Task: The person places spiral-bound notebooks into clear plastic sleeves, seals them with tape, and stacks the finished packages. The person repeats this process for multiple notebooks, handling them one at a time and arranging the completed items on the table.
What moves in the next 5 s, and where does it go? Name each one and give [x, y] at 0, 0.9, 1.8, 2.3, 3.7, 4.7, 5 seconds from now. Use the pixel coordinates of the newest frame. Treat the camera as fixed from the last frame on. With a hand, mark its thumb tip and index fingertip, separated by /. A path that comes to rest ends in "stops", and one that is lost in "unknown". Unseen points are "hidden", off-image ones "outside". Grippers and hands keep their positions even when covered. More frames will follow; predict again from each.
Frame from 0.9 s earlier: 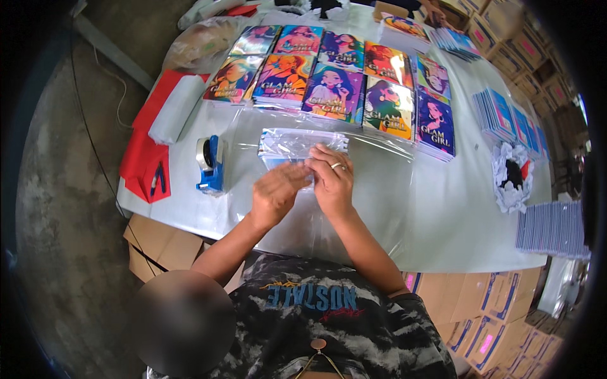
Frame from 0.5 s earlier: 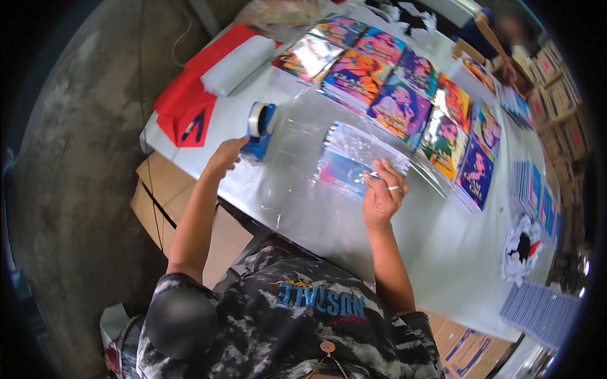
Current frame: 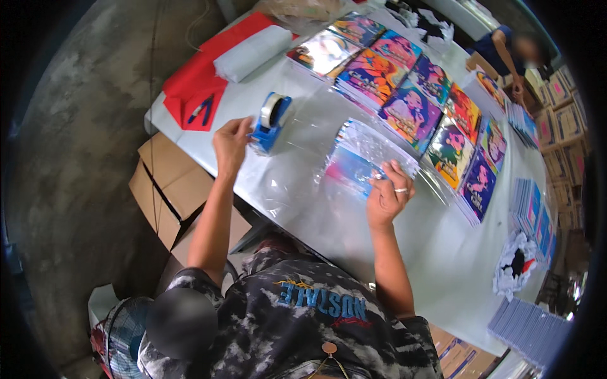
plastic-wrapped notebook pack: [368, 163] [397, 193] [467, 300] stops
yellow notebook with sunglasses girl: [450, 152] [450, 152] [451, 156] [397, 75] hidden hidden hidden
dark purple notebook with blue back: [479, 185] [479, 185] [483, 186] [484, 164] hidden hidden hidden
orange and pink Glam Girl notebook: [372, 76] [372, 76] [372, 76] [372, 76] [355, 80] [323, 163] [323, 163]
multicolored Glam Girl notebook: [357, 28] [357, 28] [357, 28] [357, 28] [357, 28] [350, 31] [391, 17]
purple and teal notebook with blue back: [430, 78] [430, 78] [430, 78] [430, 78] [430, 78] [430, 77] [449, 72]
left hand: [247, 116]/[250, 123] [303, 164]/[301, 159] [446, 163]/[443, 125] [353, 39]/[365, 46] [322, 79]/[320, 79] [343, 29]/[331, 17] [389, 15]/[371, 12]
right hand: [375, 175]/[373, 185] [409, 215]/[441, 192] [473, 193]/[487, 195] [467, 202]/[467, 196] [377, 201]/[368, 181] [406, 68]/[430, 72] [455, 75]/[465, 68]

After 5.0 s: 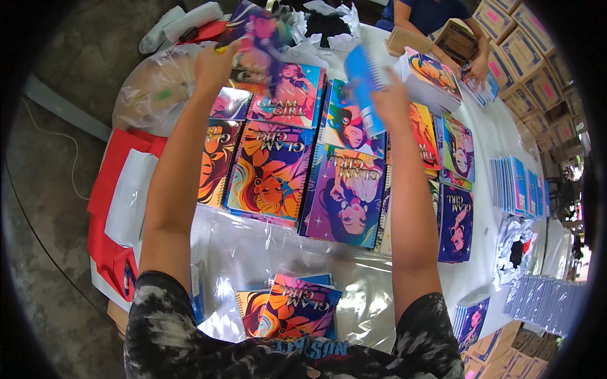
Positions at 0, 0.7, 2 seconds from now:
multicolored Glam Girl notebook: [254, 45] [284, 88] [286, 344]
purple and teal notebook with blue back: [365, 87] [418, 88] [320, 352]
pink and blue Glam Girl notebook: [292, 95] [270, 78] hidden
red and yellow Glam Girl notebook: [423, 135] [396, 125] hidden
left hand: [247, 50]/[225, 56] [266, 96]/[251, 87] [249, 339]/[236, 337]
right hand: [375, 90]/[385, 68] [398, 117]/[399, 113] [351, 360]/[350, 357]

